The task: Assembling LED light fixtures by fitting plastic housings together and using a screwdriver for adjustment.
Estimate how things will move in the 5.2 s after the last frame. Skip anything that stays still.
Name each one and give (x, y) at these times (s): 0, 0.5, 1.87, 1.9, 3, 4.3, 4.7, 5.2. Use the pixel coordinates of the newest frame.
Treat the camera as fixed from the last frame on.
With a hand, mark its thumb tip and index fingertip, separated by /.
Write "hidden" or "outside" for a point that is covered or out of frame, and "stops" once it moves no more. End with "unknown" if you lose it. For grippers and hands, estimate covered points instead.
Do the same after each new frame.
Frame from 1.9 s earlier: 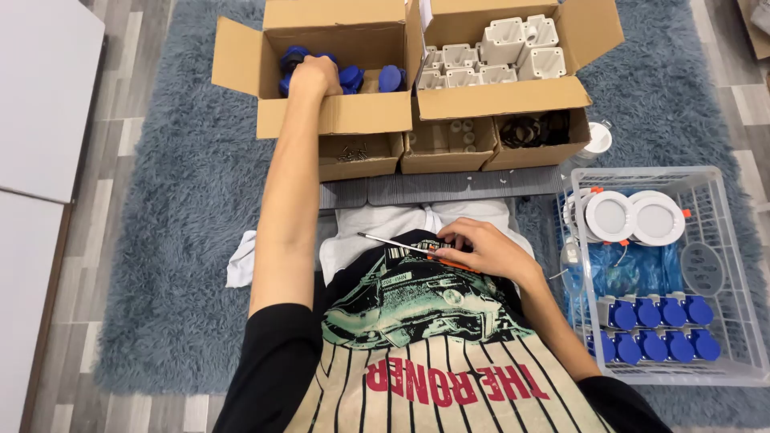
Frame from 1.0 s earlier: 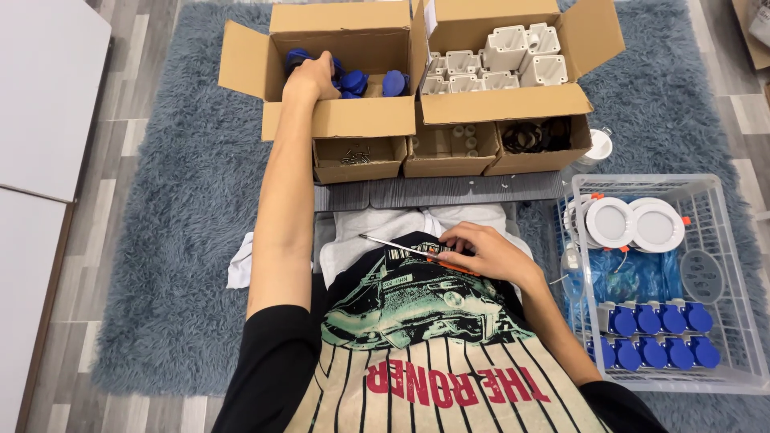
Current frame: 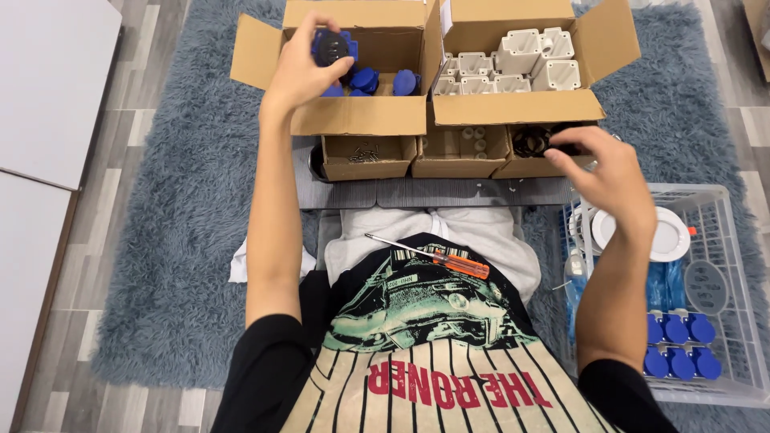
blue and black socket with flip lid: (333, 48) (395, 178) (426, 195) (427, 195) (432, 186) (433, 191) stops
black rubber gasket: hidden hidden (542, 135) (544, 136) (441, 201) (433, 181) stops
left hand: (346, 62)/(336, 30) (419, 199)/(423, 158) (437, 211)/(429, 180) (437, 212)/(429, 180) (426, 202)/(429, 204) (425, 197)/(426, 198) (423, 198)/(422, 199) (425, 203)/(422, 205)
right hand: (553, 155)/(557, 142) (530, 136)/(542, 145) (550, 143)/(547, 132) (553, 144)/(550, 133) (449, 207)/(452, 198) (444, 194)/(443, 194) (445, 196)/(444, 197) (445, 201)/(443, 201)

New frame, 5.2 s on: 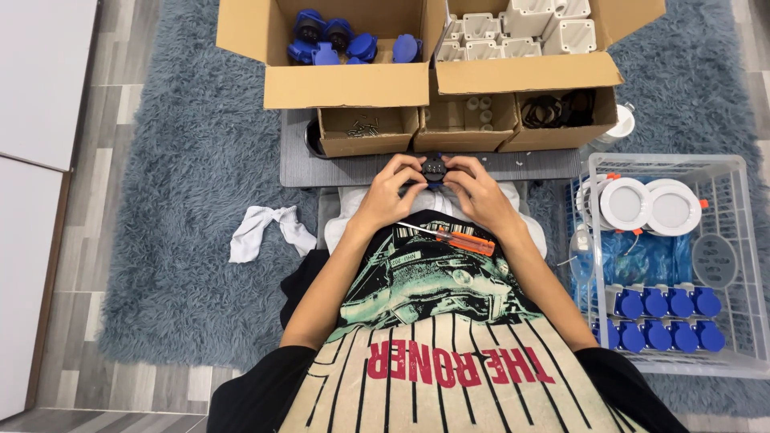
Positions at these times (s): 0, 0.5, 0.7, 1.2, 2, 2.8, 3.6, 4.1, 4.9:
left hand: (426, 183)/(423, 185) (431, 186)/(422, 159) (430, 185)/(419, 157) (431, 186)/(418, 158) (431, 192)/(423, 163) (436, 193)/(431, 164) (432, 182)/(431, 170) (434, 197)/(431, 166) (434, 199)/(421, 169)
right hand: (447, 180)/(445, 180) (446, 182)/(444, 180) (445, 179)/(443, 178) (442, 180)/(442, 179) (453, 167)/(446, 162) (453, 169)/(452, 167) stops

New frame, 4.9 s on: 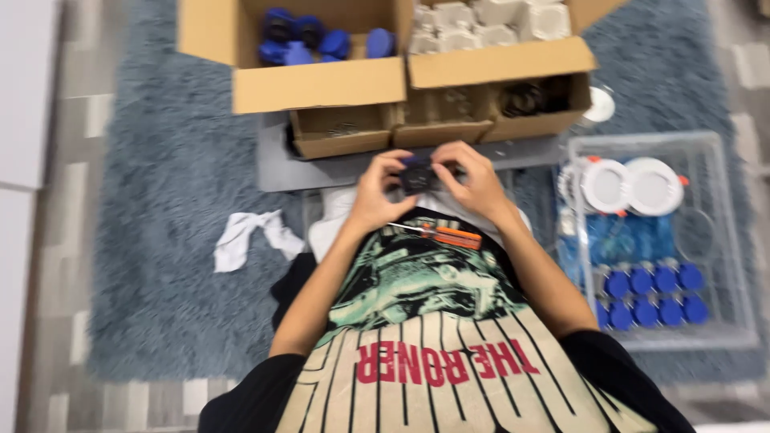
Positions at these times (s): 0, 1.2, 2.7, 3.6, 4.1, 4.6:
blue and black socket with flip lid: (417, 174) (379, 168) (415, 209) (393, 203) (381, 199) (376, 199)
black rubber gasket: (416, 176) (376, 168) hidden hidden hidden hidden
white plastic housing: (499, 8) (528, 37) (421, 206) (403, 192) (394, 186) (393, 188)
left hand: (418, 197)/(403, 167) (370, 177)/(362, 158) (425, 229)/(421, 200) (406, 200)/(405, 168) (395, 194)/(390, 170) (387, 192)/(388, 172)
right hand: (436, 166)/(435, 162) (532, 41)/(530, 42) (423, 226)/(422, 180) (406, 219)/(399, 181) (424, 125)/(438, 122) (415, 111)/(432, 115)

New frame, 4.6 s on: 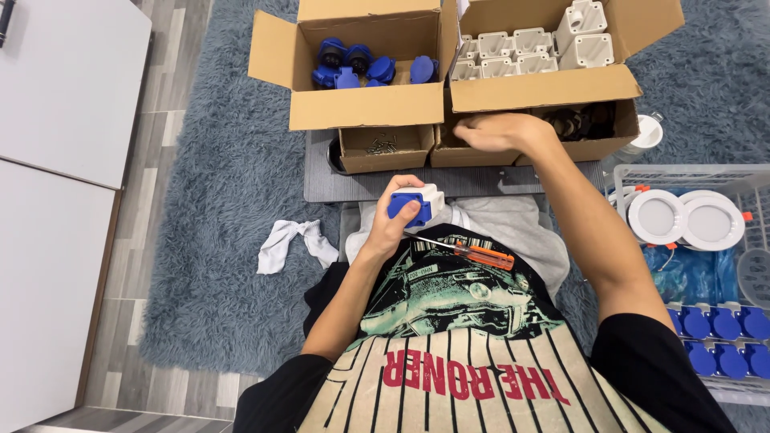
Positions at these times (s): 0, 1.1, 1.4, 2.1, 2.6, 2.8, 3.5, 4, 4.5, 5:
blue and black socket with flip lid: (408, 209) (411, 205) (412, 205) (410, 203) (410, 204) (409, 205) (423, 212) (445, 225) (423, 212) (411, 188)
white plastic housing: (425, 200) (427, 195) (427, 194) (426, 193) (424, 194) (424, 194) (425, 194) (442, 204) (429, 196) (413, 197)
small white threaded plug: hidden hidden hidden (457, 159) (443, 191) (442, 196) (449, 197) (450, 199) (451, 202) (433, 177)
left hand: (419, 203)/(421, 184) (420, 193)/(421, 182) (420, 193)/(422, 181) (417, 191)/(420, 180) (416, 191)/(420, 180) (417, 192)/(420, 180) (437, 210)/(424, 185) (465, 228)/(446, 197) (444, 212)/(434, 185) (435, 207)/(413, 168)
right hand: (450, 127)/(468, 132) (485, 150)/(492, 148) (478, 141)/(471, 137) (461, 167)/(454, 152) (448, 197)/(445, 187) (448, 204)/(444, 197) (447, 204)/(448, 196) (457, 184)/(446, 208) (463, 197)/(458, 224) (475, 253)/(478, 245)

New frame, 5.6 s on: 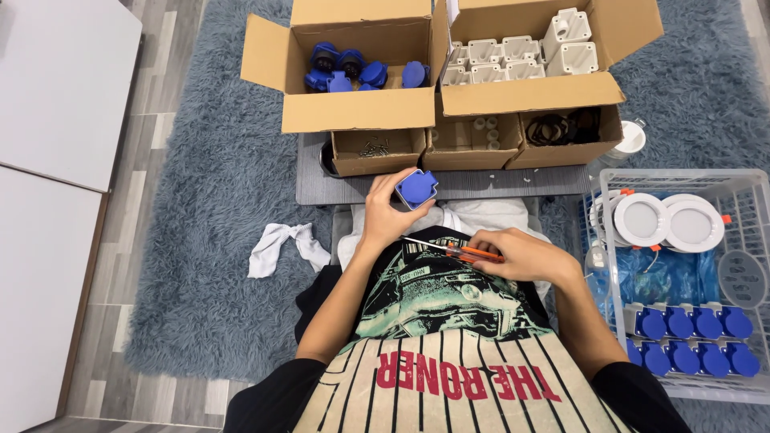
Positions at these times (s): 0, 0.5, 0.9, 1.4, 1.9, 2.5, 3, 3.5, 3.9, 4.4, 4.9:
orange-handled screwdriver: (455, 250) (458, 238) (479, 220) (494, 152) (419, 143) (475, 145) (486, 169) (488, 172) (491, 177) (504, 157) (490, 157)
small metal screw: hidden hidden hidden hidden hidden (395, 145) (392, 177) (392, 182) (399, 191) (426, 201) (428, 204)
left hand: (432, 203)/(415, 169) (433, 202)/(414, 170) (434, 202)/(413, 171) (434, 203)/(411, 174) (435, 204)/(416, 167) (395, 179)/(377, 157) (392, 183)/(391, 166) (390, 186)/(392, 176) (396, 196)/(399, 192) (420, 210)/(422, 198) (423, 212)/(422, 201)
right hand: (481, 268)/(477, 256) (478, 251)/(470, 236) (494, 225)/(497, 202) (543, 151)/(579, 124) (432, 150)/(431, 141) (514, 148)/(540, 134) (532, 166)/(557, 152) (535, 169)/(563, 153) (535, 172)/(564, 154) (548, 141)/(594, 93) (528, 149)/(577, 83)

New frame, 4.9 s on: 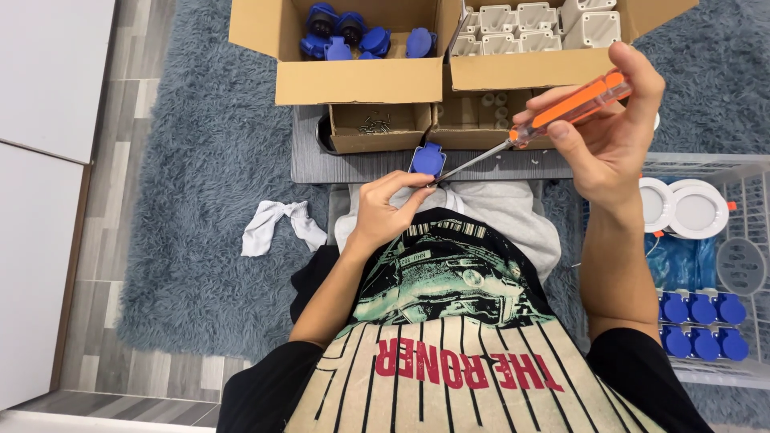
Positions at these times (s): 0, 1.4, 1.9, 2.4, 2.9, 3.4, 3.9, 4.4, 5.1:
orange-handled screwdriver: (520, 136) (486, 102) (462, 109) stops
small metal screw: (434, 183) (447, 154) stops
left hand: (430, 191)/(429, 179) (445, 188)/(427, 151) stops
right hand: (550, 127)/(616, 53) (497, 87)/(524, 29) (466, 106)/(467, 42) (474, 109)/(458, 39) (442, 87)/(456, 34) (452, 111)/(446, 59) (476, 115)/(449, 60) (448, 95)/(445, 45) (453, 105)/(447, 49)

